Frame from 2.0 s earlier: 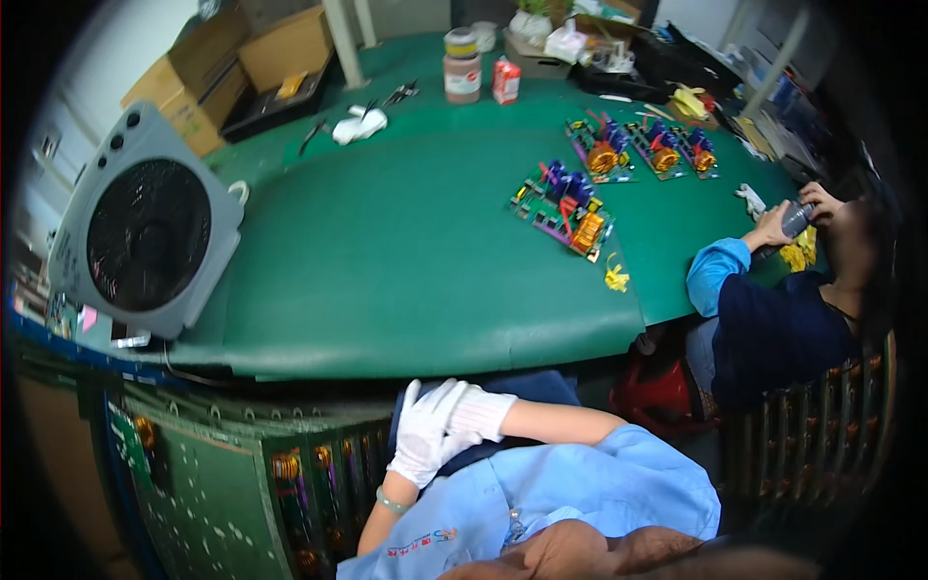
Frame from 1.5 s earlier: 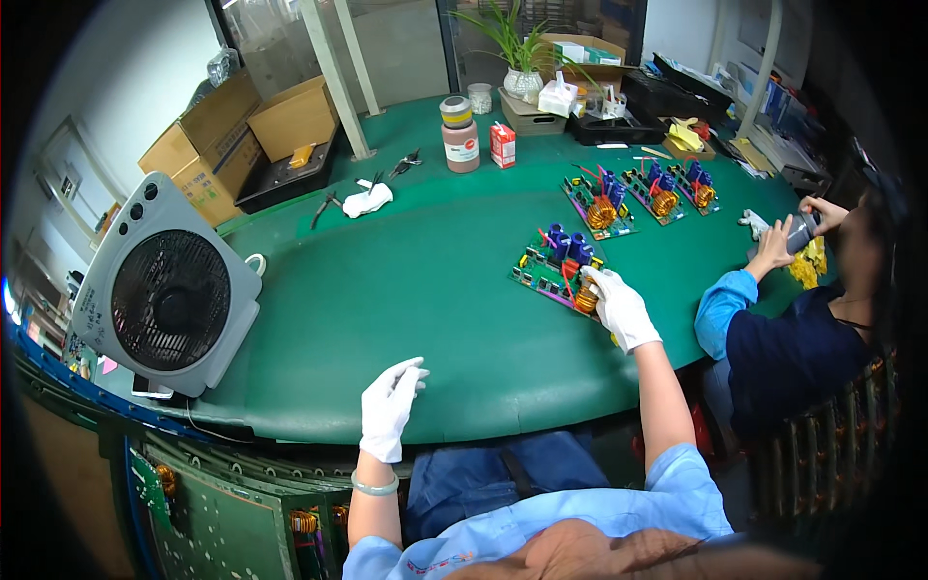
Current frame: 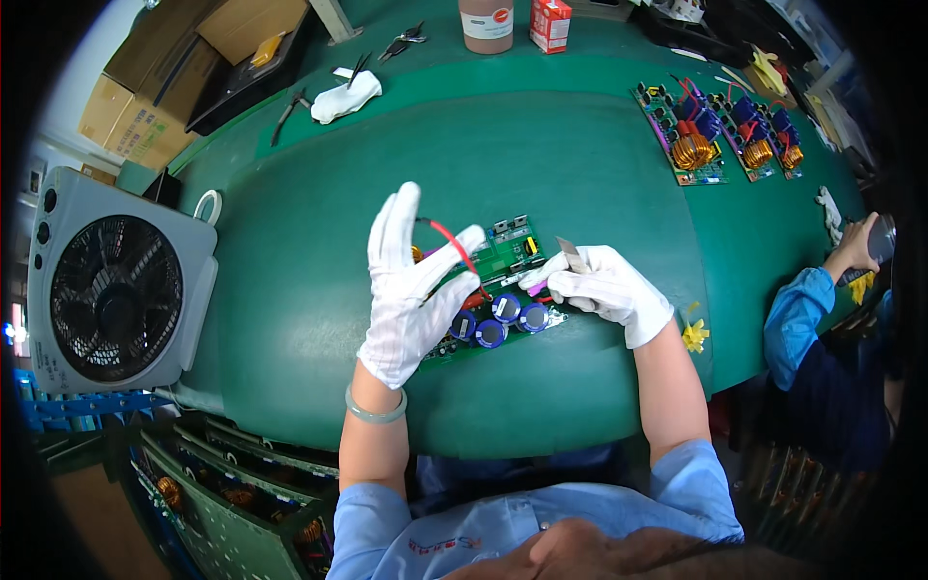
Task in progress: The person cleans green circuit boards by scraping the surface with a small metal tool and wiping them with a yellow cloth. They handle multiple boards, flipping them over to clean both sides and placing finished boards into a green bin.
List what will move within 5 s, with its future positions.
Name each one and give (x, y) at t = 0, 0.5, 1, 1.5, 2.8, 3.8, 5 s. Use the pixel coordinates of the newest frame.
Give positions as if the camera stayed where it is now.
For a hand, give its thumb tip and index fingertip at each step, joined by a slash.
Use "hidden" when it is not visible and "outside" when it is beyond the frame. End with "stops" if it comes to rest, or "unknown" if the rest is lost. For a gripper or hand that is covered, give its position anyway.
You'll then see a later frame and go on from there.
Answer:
green circuit board with copper coil and blue capacitors: (486, 290) (481, 290) (475, 294) (474, 292) (476, 293) (451, 261) (373, 173)
small metal blade with white-taped handle: (574, 260) (579, 252) (594, 239) (624, 215) (632, 214) (650, 220) (626, 250)
left hand: (471, 280)/(473, 240) (434, 290)/(443, 272) (421, 275)/(429, 255) (400, 282)/(383, 231) (367, 262)/(361, 240) (403, 253)/(401, 230) (339, 218)/(375, 188)
right hand: (549, 282)/(529, 282) (577, 274)/(556, 290) (575, 239)/(555, 246) (602, 203)/(589, 192) (606, 206)/(593, 198) (643, 186)/(616, 180) (610, 213)/(587, 213)

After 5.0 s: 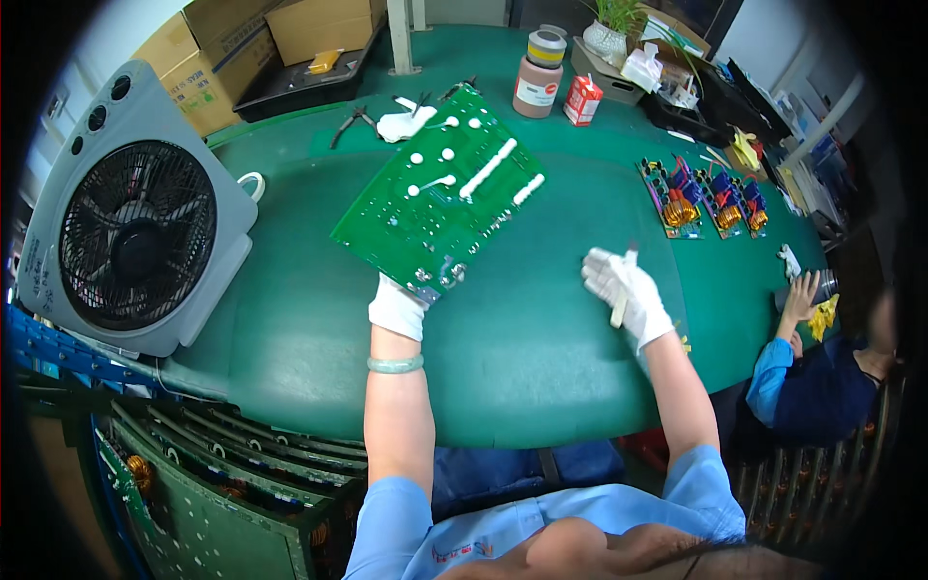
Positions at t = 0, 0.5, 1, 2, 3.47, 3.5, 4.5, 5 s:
green circuit board with copper coil and blue capacitors: (439, 191) (473, 218) (500, 263) (495, 270) (495, 265) stops
small metal blade with white-taped handle: (625, 283) (610, 257) (646, 238) (575, 262) (570, 262) (571, 262) (645, 259) (691, 362)
left hand: (407, 221)/(439, 204) (430, 219)/(464, 199) (474, 250)/(500, 250) (471, 255)/(490, 255) (474, 251)/(495, 251) (474, 251)/(495, 251) (460, 249)/(483, 256) (452, 256)/(471, 267)
right hand: (616, 252)/(594, 253) (594, 247)/(572, 251) (634, 245)/(633, 222) (582, 273)/(589, 255) (587, 278)/(588, 255) (587, 278)/(587, 255) (643, 266)/(653, 248) (689, 367)/(696, 359)

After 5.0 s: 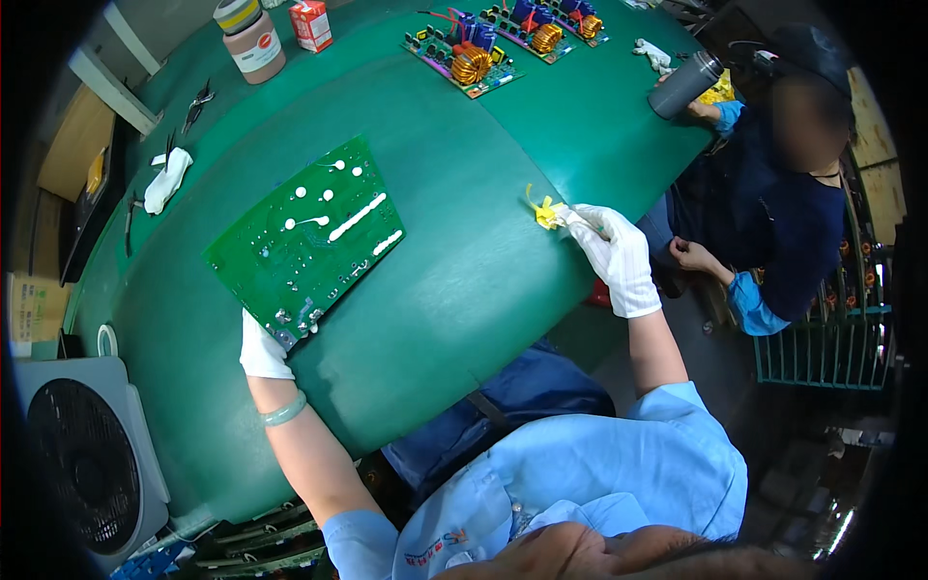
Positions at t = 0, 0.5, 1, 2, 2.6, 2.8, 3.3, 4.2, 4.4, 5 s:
green circuit board with copper coil and blue capacitors: (307, 239) (308, 241) (308, 240) (310, 238) (315, 243) (310, 255) (294, 257) (303, 253) stops
small metal blade with white-taped handle: (576, 219) (572, 227) (569, 217) (570, 222) (446, 118) (410, 128) (421, 114) (403, 150) stops
right hand: (575, 227)/(580, 213) (579, 238)/(588, 231) (571, 222)/(582, 221) (580, 231)/(578, 225) (414, 123)/(413, 102) (399, 143)/(400, 127) (417, 121)/(407, 119) (390, 146)/(380, 151) (389, 146)/(380, 150) (390, 137)/(377, 146)

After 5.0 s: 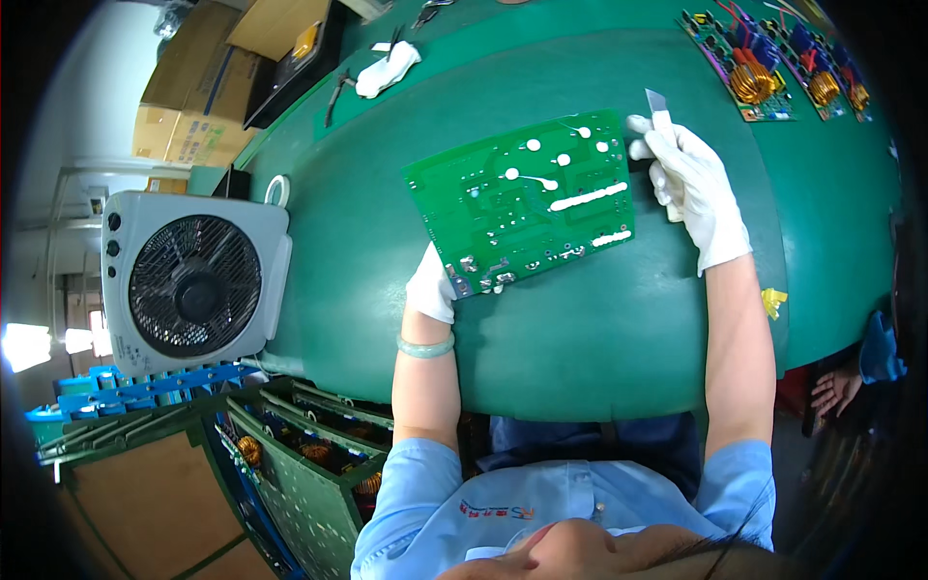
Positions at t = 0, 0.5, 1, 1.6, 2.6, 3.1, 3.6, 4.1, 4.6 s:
green circuit board with copper coil and blue capacitors: (523, 199) (510, 198) (509, 197) (508, 196) (466, 193) (443, 182) (474, 183) (482, 186) (482, 186)
small metal blade with white-taped handle: (664, 138) (662, 131) (650, 136) (649, 141) (664, 129) (662, 129) (653, 144) (645, 142) (654, 122)
left hand: (459, 214)/(488, 211) (458, 206)/(486, 203) (461, 206)/(486, 203) (451, 214)/(472, 209) (442, 215)/(457, 209) (422, 191)/(401, 210) (488, 204)/(455, 198) (456, 201)/(454, 179) (406, 193)/(422, 161)
right hand: (651, 125)/(632, 125) (649, 139)/(629, 120) (644, 122)/(619, 137) (638, 131)/(617, 146) (652, 142)/(626, 125) (648, 147)/(628, 129) (639, 149)/(620, 129) (626, 150)/(611, 133) (637, 149)/(619, 128)

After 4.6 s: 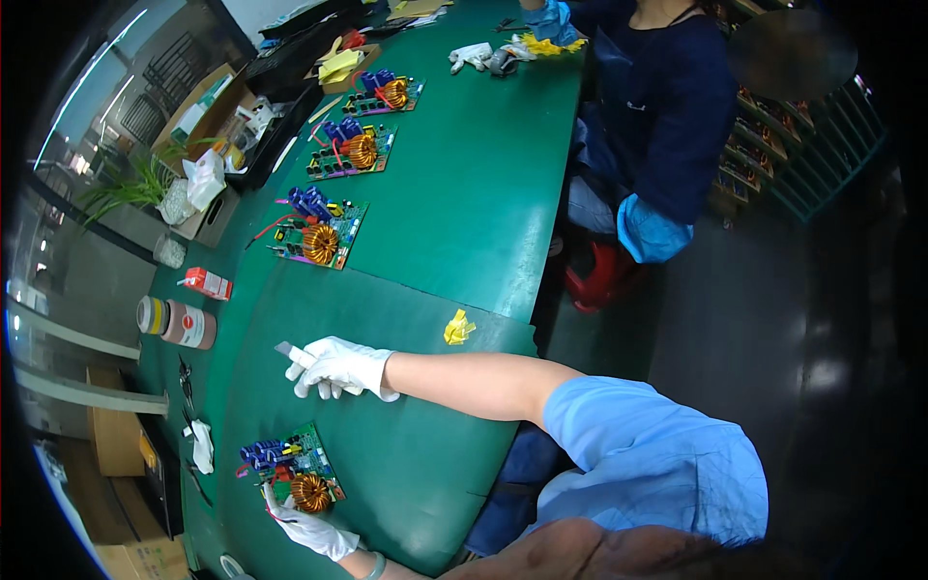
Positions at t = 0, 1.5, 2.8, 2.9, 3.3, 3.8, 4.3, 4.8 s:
small metal blade with white-taped handle: (300, 357) (354, 245) (293, 327) (304, 341) (326, 421) (355, 445) (366, 458) (363, 462)
left hand: (269, 510)/(262, 486) (267, 514)/(262, 490) (273, 493)/(270, 473) (281, 484)/(269, 469) (261, 516)/(264, 492) (295, 478)/(294, 470) (306, 481)/(292, 476) (305, 480)/(295, 474)
right hand: (305, 384)/(296, 379) (341, 246)/(330, 258) (291, 334)/(293, 346) (300, 343)/(302, 353) (332, 423)/(323, 420) (360, 453)/(354, 442) (375, 459)/(359, 453) (375, 465)/(355, 460)

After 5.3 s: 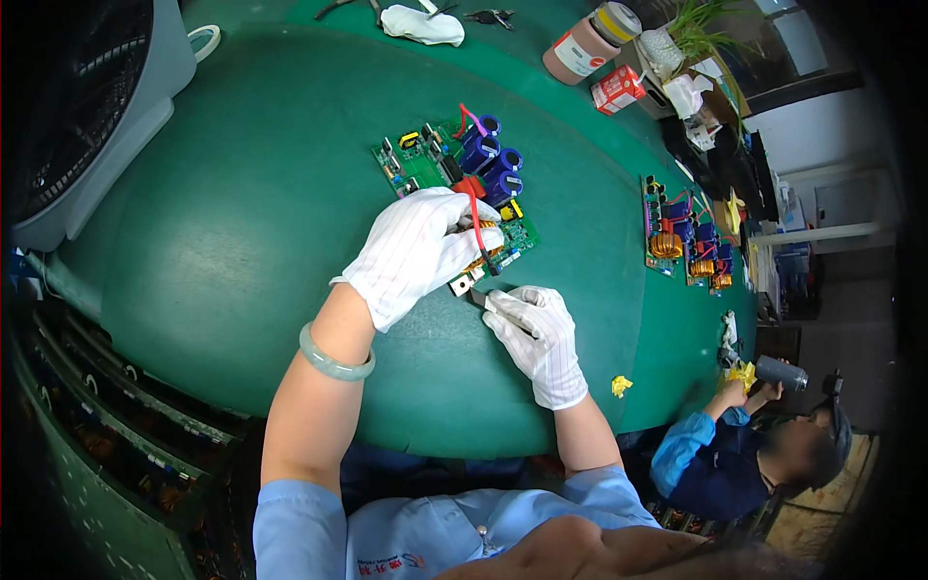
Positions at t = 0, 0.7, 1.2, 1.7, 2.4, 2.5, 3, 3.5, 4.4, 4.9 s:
small metal blade with white-taped handle: (500, 309) (496, 305) (494, 305) (491, 305) (490, 305) (489, 302) (491, 301) (490, 297) (490, 299) (480, 293)

